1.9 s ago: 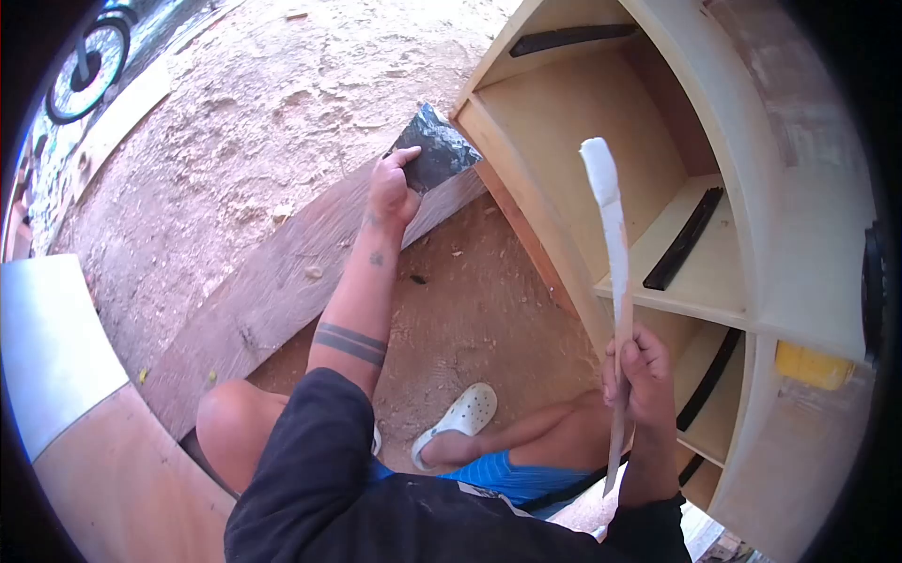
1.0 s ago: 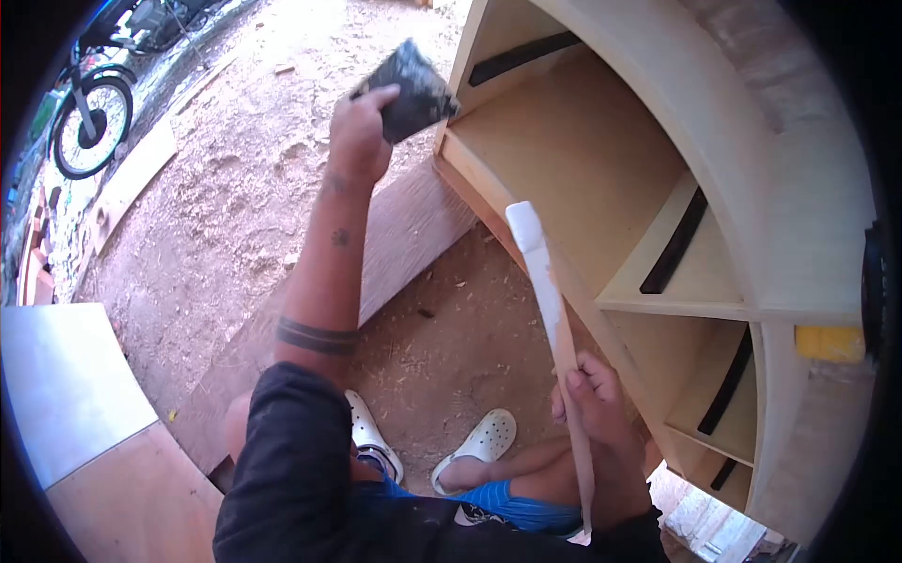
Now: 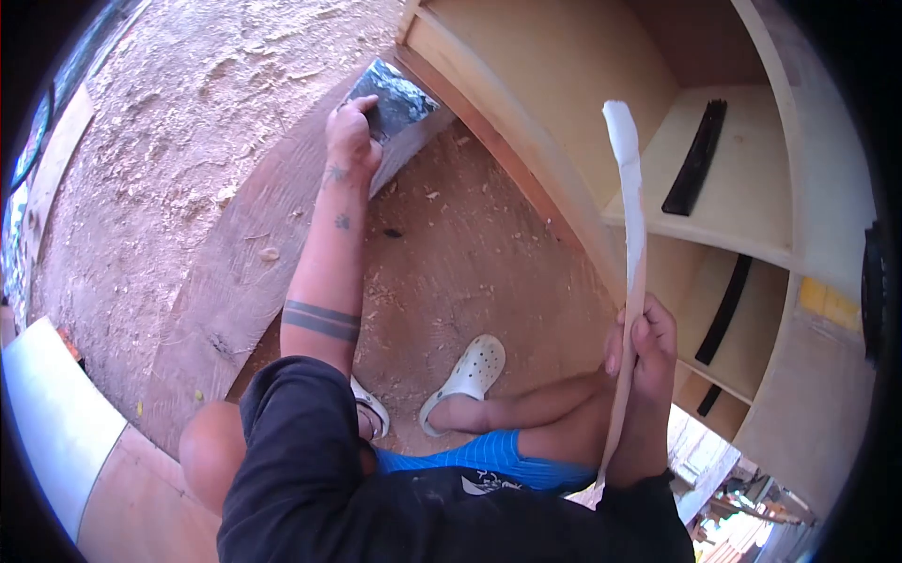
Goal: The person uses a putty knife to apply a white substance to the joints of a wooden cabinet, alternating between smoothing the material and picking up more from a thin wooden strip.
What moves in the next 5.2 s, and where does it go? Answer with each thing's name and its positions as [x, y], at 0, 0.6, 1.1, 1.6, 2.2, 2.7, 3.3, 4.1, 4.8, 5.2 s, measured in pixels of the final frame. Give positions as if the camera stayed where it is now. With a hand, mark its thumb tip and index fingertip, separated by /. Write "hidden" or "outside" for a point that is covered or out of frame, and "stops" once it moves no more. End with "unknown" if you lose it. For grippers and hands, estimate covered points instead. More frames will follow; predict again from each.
dark metal putty knife: [392, 99] [415, 118] [419, 90] [384, 62] [395, 61] [390, 64] [403, 36] [395, 45] [411, 21] [399, 55]
thin wooden strip with white putty: [636, 289] [638, 296] [639, 308] [621, 302] [622, 293] [617, 287] [619, 292] [622, 301] stops
left hand: [372, 96]/[379, 92] [397, 112]/[404, 104] [392, 84]/[397, 81] [366, 54]/[368, 55] [381, 50]/[383, 51] [376, 53]/[376, 53] [389, 17]/[396, 29] [379, 37]/[384, 37] [394, 7]/[399, 13] [384, 45]/[387, 43]
right hand: [648, 319]/[620, 319] [650, 328]/[622, 327] [650, 335]/[625, 334] [635, 323]/[607, 324] [634, 317]/[609, 320] [629, 307]/[605, 315] [631, 318]/[606, 321] [633, 326]/[608, 330] stops

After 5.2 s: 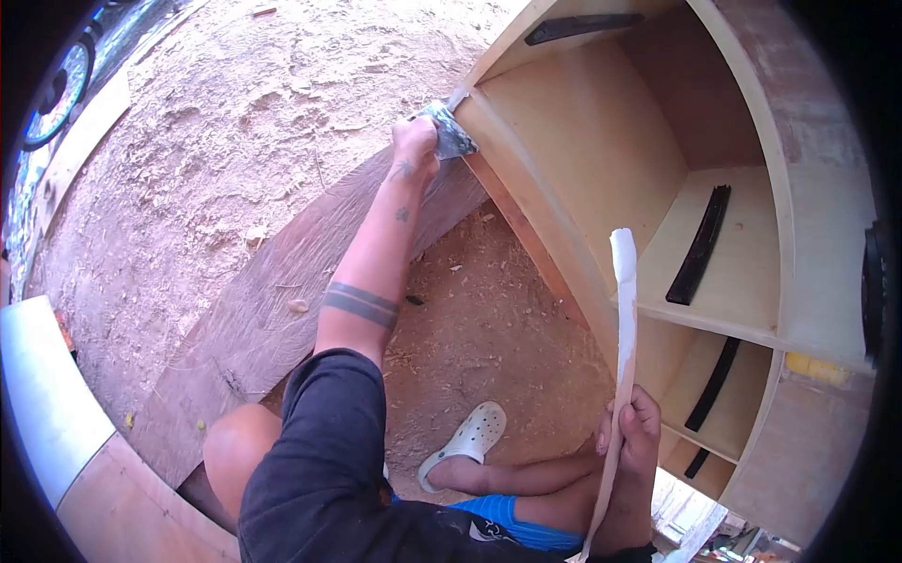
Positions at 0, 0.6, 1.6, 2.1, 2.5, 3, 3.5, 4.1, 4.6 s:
dark metal putty knife: [448, 132] [449, 151] [605, 290] [628, 297] [426, 145] [456, 128] [480, 115] [477, 120] [471, 115]
thin wooden strip with white putty: [624, 387] [627, 388] [633, 356] [630, 362] [633, 373] [639, 387] [636, 391] [641, 399] [644, 395]
left hand: [435, 120]/[438, 118] [432, 135]/[438, 134] [601, 329]/[630, 340] [579, 342]/[643, 324] [415, 146]/[430, 123] [444, 126]/[446, 118] [476, 126]/[481, 110] [483, 128]/[497, 98] [468, 134]/[474, 96]
right hand: [632, 405]/[613, 409] [635, 407]/[618, 410] [646, 368]/[619, 382] [638, 367]/[621, 379] [637, 382]/[622, 395] [644, 396]/[628, 406] [642, 404]/[626, 414] [645, 411]/[629, 420] [649, 409]/[633, 419]

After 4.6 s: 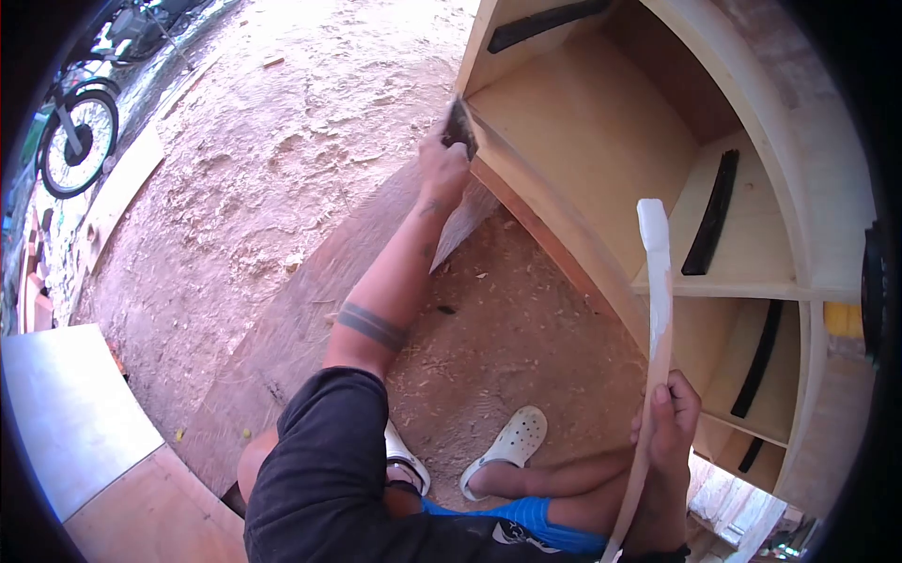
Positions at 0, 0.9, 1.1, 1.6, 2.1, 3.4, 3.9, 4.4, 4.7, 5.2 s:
dark metal putty knife: [459, 128] [461, 104] [463, 97] [459, 128] [463, 114] [442, 97] [485, 81] [491, 80] [460, 103] [443, 168]
left hand: [459, 145]/[460, 111] [478, 115]/[480, 89] [483, 105]/[490, 91] [462, 123]/[471, 105] [468, 118]/[477, 97] [428, 92]/[433, 81] [463, 91]/[464, 92] [472, 91]/[471, 90] [452, 92]/[450, 77] [447, 180]/[448, 157]

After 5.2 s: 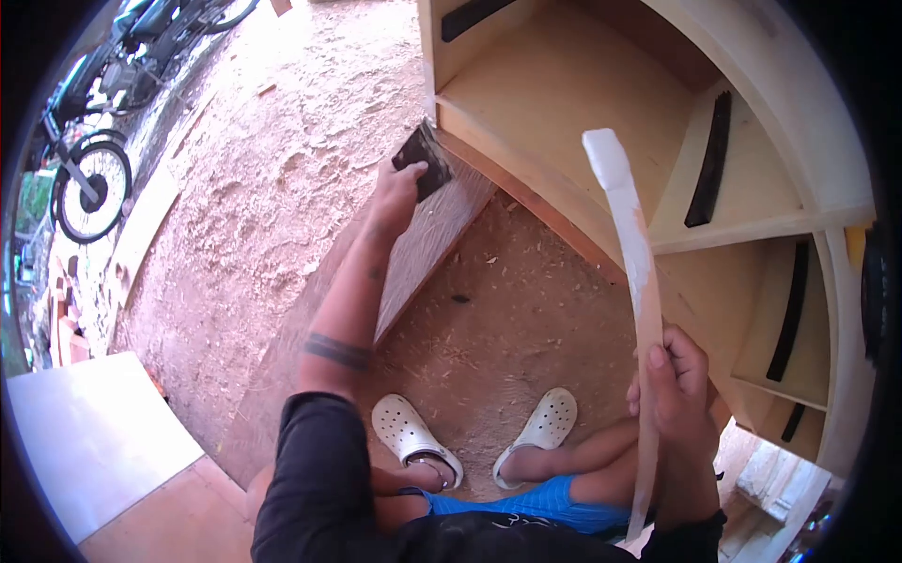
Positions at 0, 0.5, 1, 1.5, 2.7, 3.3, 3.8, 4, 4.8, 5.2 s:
dark metal putty knife: [424, 159] [444, 128] [441, 129] [435, 129] [492, 163] [498, 157] [455, 137] [542, 209] [463, 144] [539, 200]
thin wooden strip with white putty: [647, 312] [669, 327] [665, 316] [674, 314] [673, 324] [685, 335] [685, 337] [675, 338] [688, 342] [668, 331]
left hand: [428, 169]/[428, 148] [449, 135]/[429, 105] [444, 138]/[433, 109] [447, 141]/[437, 113] [492, 178]/[487, 136] [503, 169]/[495, 136] [463, 153]/[456, 117] [529, 215]/[535, 181] [480, 162]/[465, 132] [526, 222]/[554, 183]
right hand: [655, 341]/[641, 359] [669, 346]/[659, 364] [664, 336]/[656, 354] [674, 340]/[663, 355] [669, 349]/[658, 361] [683, 360]/[668, 368] [682, 361]/[668, 370] [675, 364]/[662, 373] [685, 367]/[672, 377] [669, 345]/[656, 356]

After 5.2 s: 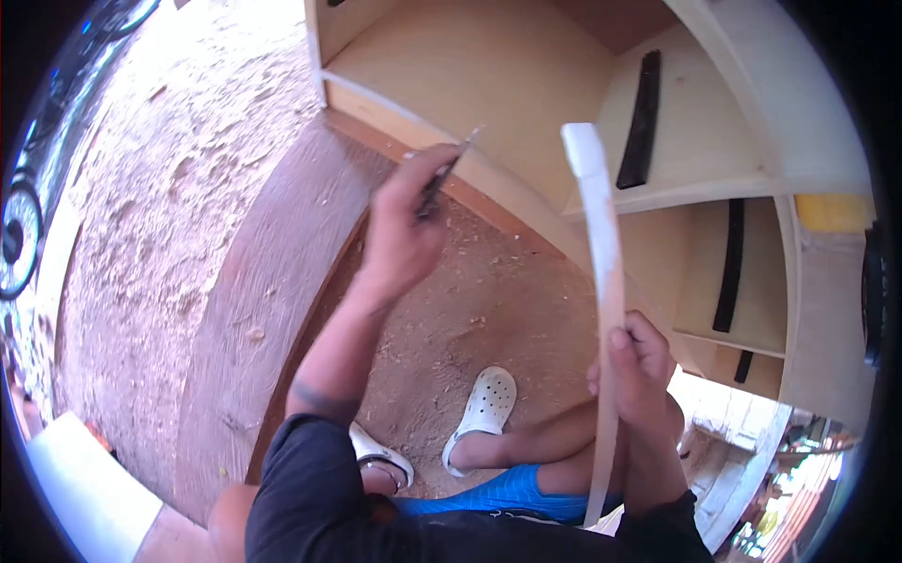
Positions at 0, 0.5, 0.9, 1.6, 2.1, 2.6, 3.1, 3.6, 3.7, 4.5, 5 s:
dark metal putty knife: [443, 175] [456, 175] [475, 189] [408, 168] [405, 157] [419, 189] [447, 165] [428, 157] [459, 173] [440, 161] [398, 141]
thin wooden strip with white putty: [612, 310] [599, 319] [596, 327] [619, 338] [628, 336] [634, 323] [640, 326] [646, 330] [647, 328] [653, 326] [654, 321]
left hand: [429, 202]/[459, 153] [427, 217]/[463, 147] [443, 229]/[489, 157] [405, 207]/[404, 141] [414, 172]/[403, 136] [423, 187]/[412, 153] [446, 186]/[440, 141] [440, 172]/[422, 133] [465, 182]/[451, 144] [448, 175]/[436, 139] [404, 151]/[399, 119]
right hand: [617, 326]/[601, 338] [619, 342]/[590, 364] [611, 354]/[586, 375] [628, 351]/[604, 368] [639, 350]/[617, 368] [644, 349]/[622, 366] [646, 353]/[624, 369] [652, 362]/[629, 375] [653, 358]/[630, 371] [656, 354]/[636, 367] [657, 349]/[638, 364]

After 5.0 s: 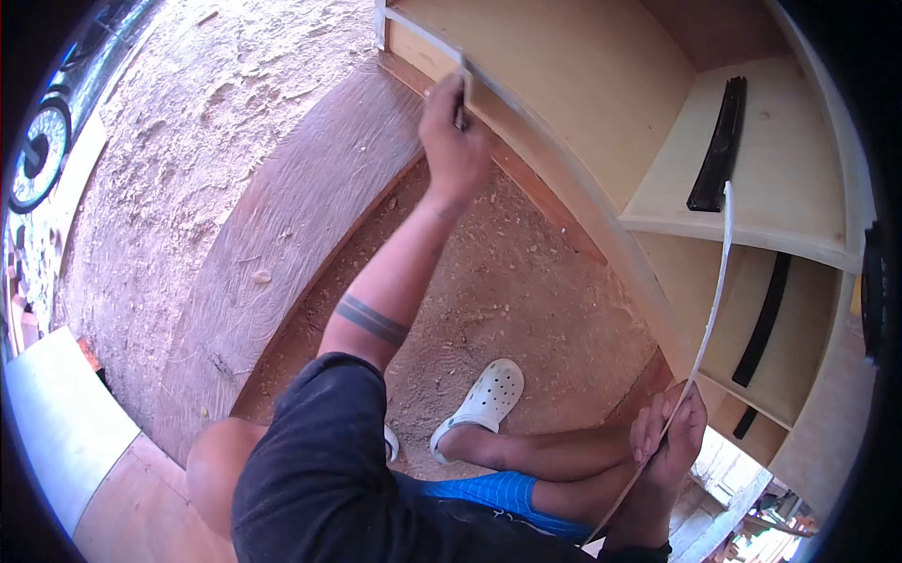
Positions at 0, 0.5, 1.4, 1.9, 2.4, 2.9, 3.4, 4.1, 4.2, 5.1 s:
dark metal putty knife: [461, 96] [558, 198] [490, 140] [489, 233] [505, 146] [526, 151] [523, 155] [483, 136] [495, 134] [528, 169]
thin wooden strip with white putty: [698, 366] [696, 368] [592, 336] [613, 387] [641, 459] [666, 441] [674, 393] [686, 377] [680, 381] [703, 397]
left hand: [466, 109]/[468, 71] [545, 231]/[552, 168] [334, 189]/[507, 113] [402, 259]/[517, 202] [502, 172]/[505, 121] [528, 174]/[526, 121] [520, 173]/[531, 125] [482, 157]/[491, 111] [495, 154]/[502, 110] [519, 185]/[538, 145]
right hand: [693, 398]/[668, 408] [697, 407]/[664, 415] [591, 366]/[571, 373] [607, 411]/[588, 422] [632, 485]/[612, 491] [656, 469]/[634, 475] [671, 422]/[651, 430] [685, 413]/[665, 423] [683, 417]/[662, 425] [696, 442]/[674, 438]

